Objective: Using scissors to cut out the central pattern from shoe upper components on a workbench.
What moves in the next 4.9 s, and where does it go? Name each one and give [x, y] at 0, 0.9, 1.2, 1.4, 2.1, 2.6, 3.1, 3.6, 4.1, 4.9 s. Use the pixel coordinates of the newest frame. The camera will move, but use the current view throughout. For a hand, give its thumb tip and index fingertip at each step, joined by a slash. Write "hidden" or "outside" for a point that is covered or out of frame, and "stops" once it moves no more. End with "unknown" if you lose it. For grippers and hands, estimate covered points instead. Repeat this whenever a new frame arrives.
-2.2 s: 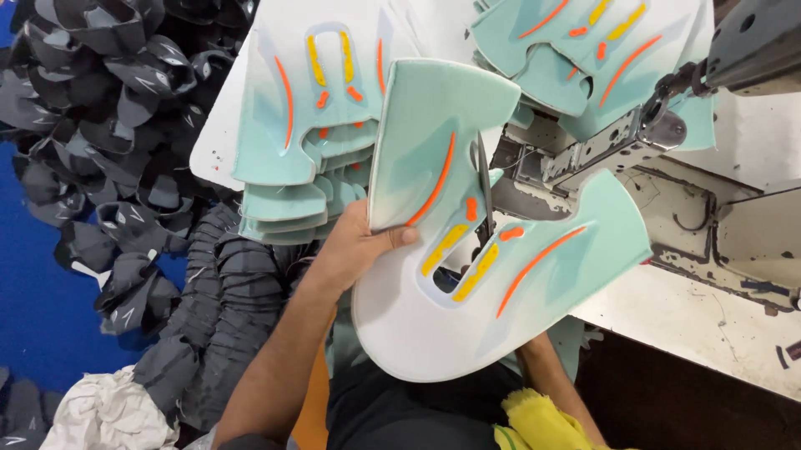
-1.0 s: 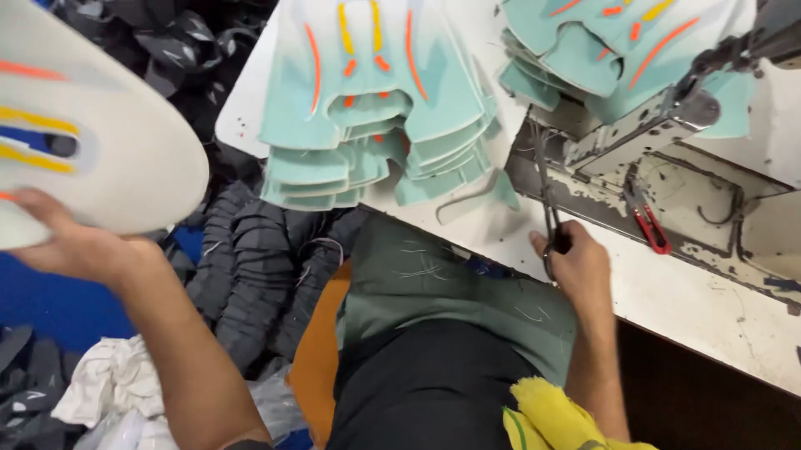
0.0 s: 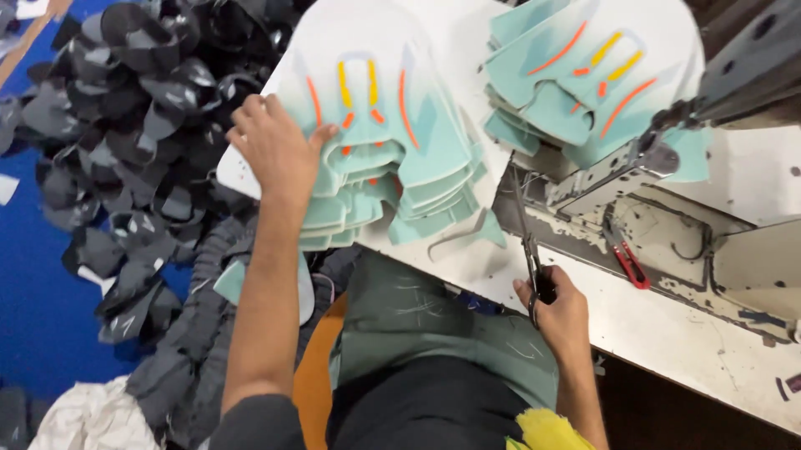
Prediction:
black-handled scissors: [531, 256] [524, 235] [524, 235] [519, 231] [524, 228] [525, 233] [522, 230] [511, 202] [526, 239] [518, 225]
mint and white shoe upper: [360, 100] [359, 121] [403, 104] stops
white fabric strip: hidden hidden hidden hidden [398, 28] [449, 113] [447, 177] [546, 226] [594, 374] [516, 301]
left hand: [337, 126]/[273, 107] [319, 159]/[283, 126] [313, 95]/[345, 26] outside [397, 8]/outside [440, 122]/[442, 65] [443, 177]/[449, 143] [525, 285]/[541, 265] [646, 425]/[622, 410] [499, 291]/[517, 284]
right hand: [517, 278]/[532, 279] [517, 266]/[544, 271] [517, 264]/[543, 269] [515, 262]/[540, 266] [518, 261]/[542, 264] [517, 261]/[543, 267] [515, 266]/[543, 269] [518, 267]/[544, 269] [519, 273]/[543, 276] [517, 259]/[537, 261]

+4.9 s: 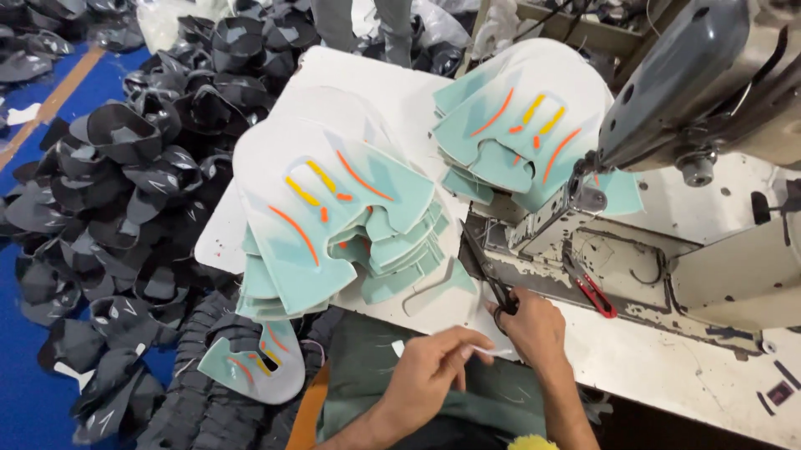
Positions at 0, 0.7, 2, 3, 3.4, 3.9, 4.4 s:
black-handled scissors: [487, 271] [484, 272] [496, 289] [438, 279] [442, 282] [445, 297] [447, 299]
mint and white shoe upper: [320, 194] [320, 194] [339, 174] [364, 213] [371, 220] [390, 230] [404, 242]
white fabric strip: [482, 352] [626, 265] [645, 304] stops
left hand: [467, 343]/[483, 334] [654, 324]/[640, 281] [320, 236]/[282, 206] [362, 273]/[332, 248] [370, 280]/[351, 256] [367, 271]/[357, 240] [367, 267]/[358, 231]
right hand: [490, 304]/[510, 303] [488, 307]/[511, 308] [480, 330]/[480, 332] [435, 359]/[435, 344] [441, 343]/[441, 317] [444, 353]/[441, 346] [458, 354]/[458, 349]

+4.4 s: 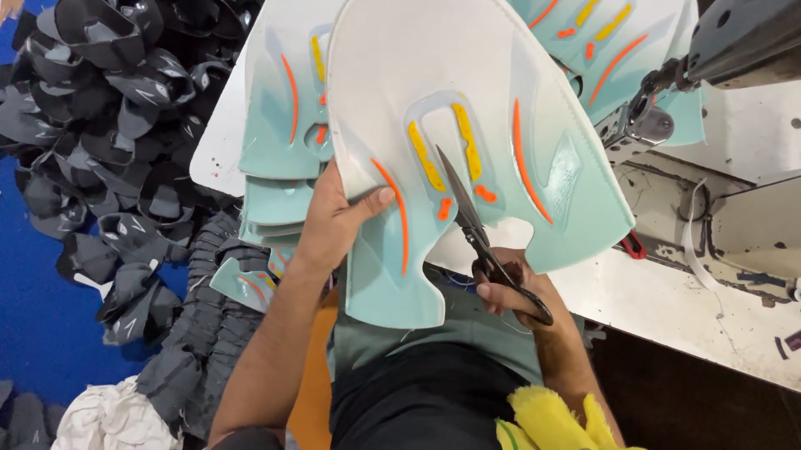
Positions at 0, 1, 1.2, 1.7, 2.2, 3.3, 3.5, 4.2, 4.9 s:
black-handled scissors: [473, 229] [462, 248] [462, 246] [465, 250] [465, 245] [411, 159] [409, 164] [407, 169] [413, 180]
mint and white shoe upper: [451, 160] [456, 202] [452, 200] [459, 207] [457, 214] [442, 176] [439, 185] [444, 185] [449, 176]
left hand: [390, 190]/[379, 148] [403, 187]/[381, 133] [403, 190]/[382, 134] [409, 201]/[392, 150] [397, 181]/[388, 143] [363, 216]/[352, 185] [339, 197]/[331, 174] [359, 215]/[345, 187] [353, 212]/[341, 181]
right hand: [483, 287]/[481, 280] [460, 294]/[454, 292] [456, 298]/[459, 296] [456, 292]/[456, 291] [455, 288]/[453, 284] [435, 270]/[433, 252] [429, 271]/[425, 255] [425, 287]/[416, 277] [437, 289]/[428, 284]

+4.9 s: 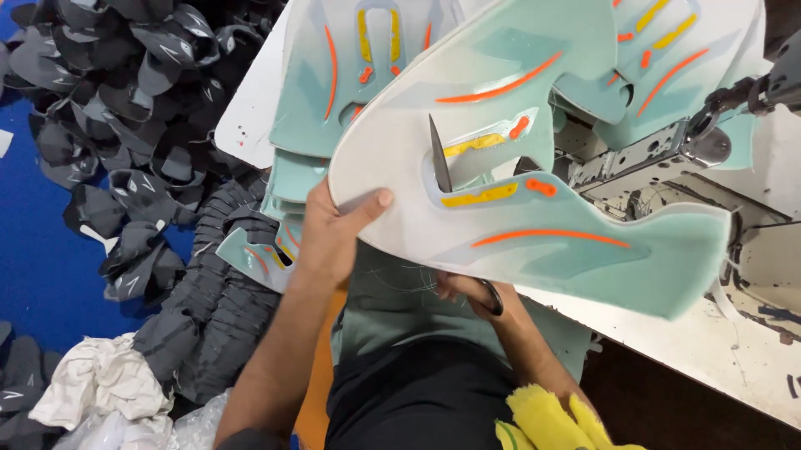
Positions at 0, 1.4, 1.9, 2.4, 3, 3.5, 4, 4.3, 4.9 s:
black-handled scissors: [442, 169] [455, 166] [462, 177] [470, 194] [482, 209] [469, 193] [487, 203] [488, 210] [502, 260]
mint and white shoe upper: [482, 169] [459, 159] [469, 173] [478, 194] [482, 236] [449, 239] [462, 254] [465, 251] [436, 155]
left hand: [386, 193]/[375, 160] [418, 202]/[412, 176] [416, 193]/[406, 169] [421, 205]/[420, 188] [427, 217]/[429, 203] [407, 204]/[412, 184] [426, 215]/[433, 198] [427, 218]/[427, 190] [358, 153]/[343, 125]
right hand: [454, 282]/[444, 276] [459, 273]/[449, 270] [462, 275]/[453, 271] [474, 281]/[467, 273] [481, 283]/[477, 272] [482, 286]/[481, 270] [465, 283]/[469, 259] [473, 277]/[481, 252] [485, 253]/[479, 254]

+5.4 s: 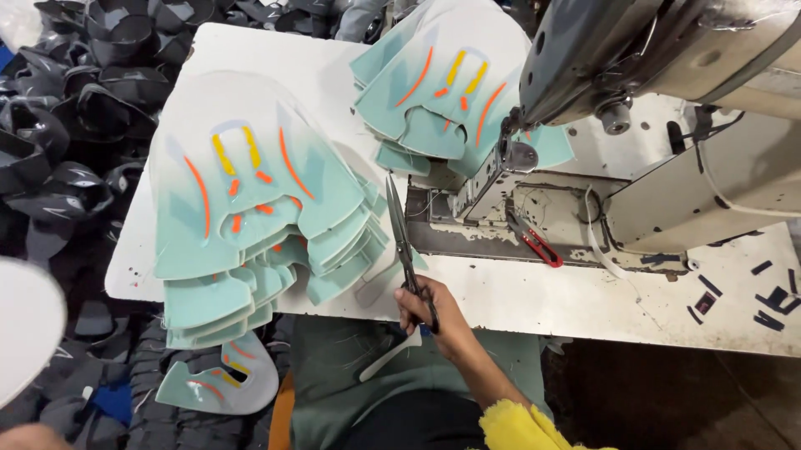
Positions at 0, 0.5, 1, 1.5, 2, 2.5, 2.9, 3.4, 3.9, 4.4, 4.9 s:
black-handled scissors: [407, 260] [426, 239] [434, 245] [431, 247] [431, 245] [420, 250] [397, 235] [403, 226] [416, 225] [410, 247] [412, 263]
mint and white shoe upper: [23, 323] [193, 326] stops
mint and white shoe upper: [243, 169] [243, 169] [243, 169] [248, 167] [246, 159] [304, 169] [306, 156] [321, 160] [334, 176] [351, 191] [375, 201]
left hand: [15, 374]/[2, 368] [101, 368]/[99, 360] [46, 265]/[62, 250] [246, 206]/[159, 193] [241, 202]/[152, 190] [251, 239]/[226, 207] [296, 237]/[275, 210] [314, 235]/[296, 210] [328, 246]/[312, 221] [333, 256]/[325, 230] [323, 246]/[320, 215]
right hand: [396, 293]/[401, 303] [411, 268]/[416, 282] [416, 270]/[421, 281] [413, 271]/[417, 280] [414, 270]/[420, 279] [409, 279]/[416, 289] [404, 309]/[390, 306] [403, 313]/[397, 292] [409, 310]/[403, 300] [406, 291]/[406, 289] [423, 314]/[424, 309]

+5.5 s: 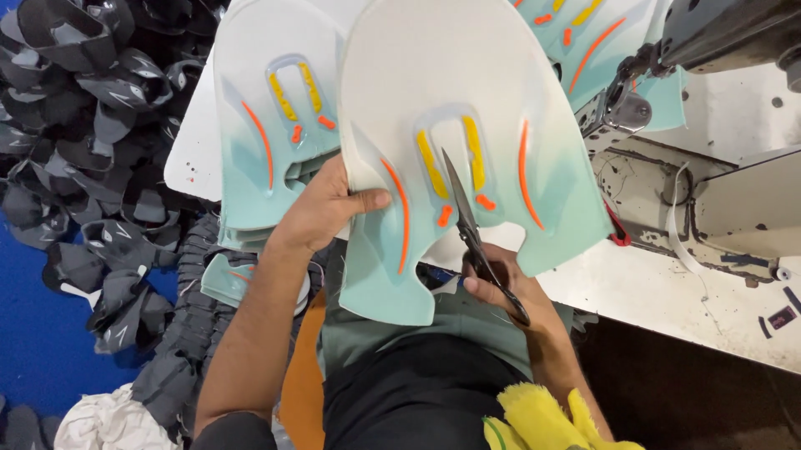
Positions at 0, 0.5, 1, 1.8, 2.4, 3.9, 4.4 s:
black-handled scissors: [469, 231] [457, 231] [461, 238] [449, 197] [409, 154] [417, 169] [417, 156]
mint and white shoe upper: [456, 169] [446, 170] [455, 198] [455, 203] [426, 184] [443, 158] [410, 137]
left hand: [388, 198]/[394, 164] [390, 160]/[372, 116] [404, 182]/[384, 131] [392, 187]/[383, 140] [338, 186]/[324, 152] [355, 216]/[343, 184] [369, 203]/[363, 174]
right hand: [466, 285]/[472, 280] [452, 283]/[453, 284] [456, 290]/[453, 285] [439, 267]/[433, 251] [430, 268]/[427, 261] [429, 270]/[425, 261] [431, 279]/[426, 271]

